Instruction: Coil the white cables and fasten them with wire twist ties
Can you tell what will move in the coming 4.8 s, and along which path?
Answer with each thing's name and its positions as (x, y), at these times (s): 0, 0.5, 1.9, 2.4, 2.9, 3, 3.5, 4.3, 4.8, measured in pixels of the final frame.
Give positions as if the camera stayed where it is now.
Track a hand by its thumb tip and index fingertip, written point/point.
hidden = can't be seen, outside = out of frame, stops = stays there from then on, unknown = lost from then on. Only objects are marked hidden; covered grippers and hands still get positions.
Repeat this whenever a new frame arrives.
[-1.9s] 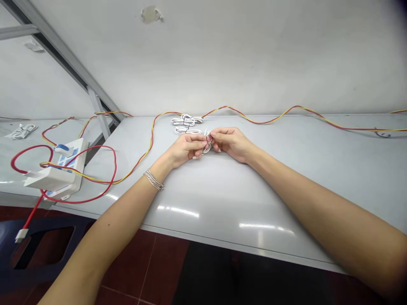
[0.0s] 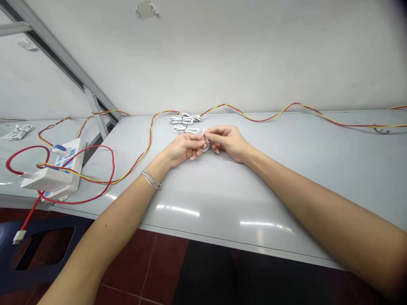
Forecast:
left hand: (208, 144)/(207, 146) (207, 145)/(207, 147) (209, 146)/(205, 146) (207, 146)/(206, 149) (206, 143)/(205, 144) (205, 143)/(204, 144) (204, 146)/(206, 144) (204, 146)/(205, 143) (201, 136)/(200, 137)

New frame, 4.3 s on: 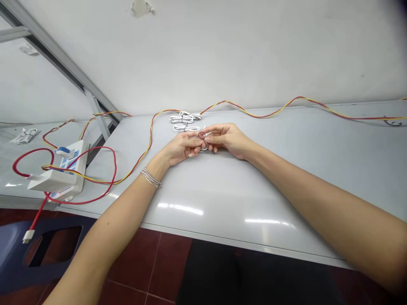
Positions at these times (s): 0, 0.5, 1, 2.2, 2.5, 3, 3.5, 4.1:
left hand: (204, 144)/(205, 141) (201, 134)/(200, 135) (203, 131)/(200, 134) (204, 129)/(202, 133) (207, 137)/(203, 136) (204, 140)/(202, 141) (205, 140)/(202, 143) (204, 134)/(201, 133)
right hand: (204, 141)/(201, 134) (203, 140)/(202, 133) (200, 141)/(203, 144) (203, 140)/(205, 137) (203, 138)/(206, 135) (203, 138)/(206, 136) (205, 138)/(204, 138) (205, 135)/(205, 135)

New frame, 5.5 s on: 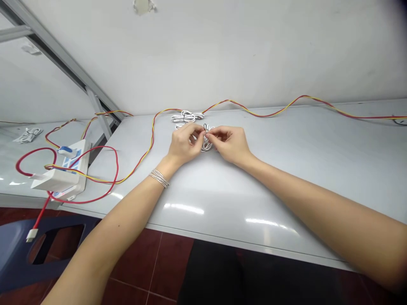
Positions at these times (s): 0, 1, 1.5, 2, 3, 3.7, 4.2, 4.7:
left hand: (205, 133)/(205, 134) (209, 135)/(204, 134) (211, 136)/(206, 136) (213, 138)/(208, 138) (212, 142)/(208, 144) (206, 134)/(202, 136) (196, 129)/(194, 130) (203, 143)/(201, 141)

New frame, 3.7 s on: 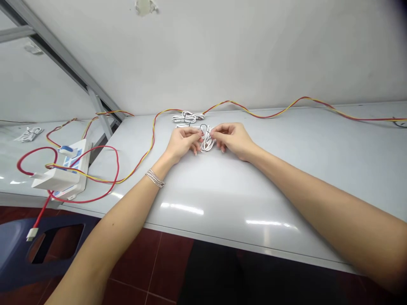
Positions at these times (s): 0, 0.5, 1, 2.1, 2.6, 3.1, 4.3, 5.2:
coiled white cable: (207, 141) (206, 140) (206, 140) (207, 140) (206, 140) (207, 140) (204, 136) (197, 129)
black wire twist tie: (204, 129) (204, 131) (205, 129) (204, 129) (204, 128) (206, 126) (211, 121) (210, 122)
coiled white cable: (187, 126) (187, 126) (187, 126) (191, 129) (190, 130) (194, 120) (189, 125) (189, 125)
left hand: (207, 134)/(202, 136) (196, 130)/(195, 131) (203, 144)/(201, 141) (190, 133)/(188, 121) (191, 134)/(191, 127) (191, 125)/(192, 124) (199, 145)/(201, 131) (193, 137)/(196, 130)
right hand: (208, 135)/(211, 137) (207, 136)/(210, 138) (208, 135)/(210, 138) (207, 133)/(211, 137) (207, 133)/(210, 137) (208, 130)/(212, 136) (214, 127)/(218, 128) (212, 127)/(217, 128)

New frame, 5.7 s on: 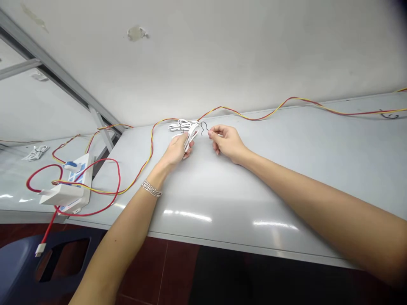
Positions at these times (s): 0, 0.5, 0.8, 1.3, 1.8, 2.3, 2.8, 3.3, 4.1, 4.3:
coiled white cable: (191, 136) (197, 139) (201, 141) (205, 147) (200, 141) stops
black wire twist tie: (204, 127) (203, 128) (205, 124) (201, 133) (197, 141) (197, 140) (198, 142) (198, 141) (200, 143) (204, 142)
left hand: (193, 134)/(195, 140) (201, 140)/(196, 147) (203, 143)/(201, 149) (206, 149)/(201, 142) (203, 142)/(198, 138) (202, 142)/(196, 141) (200, 139)/(195, 141) (200, 139)/(199, 138) (201, 142)/(203, 137) (198, 137)/(202, 139)

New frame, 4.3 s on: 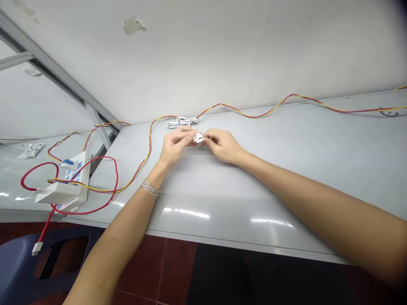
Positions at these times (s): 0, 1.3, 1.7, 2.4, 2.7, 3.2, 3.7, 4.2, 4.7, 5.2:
coiled white cable: (198, 138) (200, 141) (206, 150) (205, 125) (212, 124) stops
black wire twist tie: (203, 139) hidden hidden (206, 125) (212, 124) stops
coiled white cable: (180, 132) (180, 132) (180, 132) (183, 133) (186, 134) (199, 131) (203, 133) (200, 134) (194, 134) (203, 129)
left hand: (198, 135)/(201, 137) (198, 142)/(197, 133) (205, 142)/(200, 134) (184, 138)/(178, 128) (183, 140)/(181, 135) (199, 136)/(198, 133) (200, 139)/(197, 132) (203, 138)/(198, 132) (196, 132)/(193, 124) (199, 138)/(193, 128)
right hand: (204, 140)/(204, 147) (201, 141)/(206, 149) (203, 149)/(205, 153) (204, 128)/(204, 132) (201, 138)/(199, 137) (199, 140)/(198, 136) (197, 138)/(202, 141) (196, 146)/(208, 142) (196, 145)/(196, 141) (197, 143)/(202, 145)

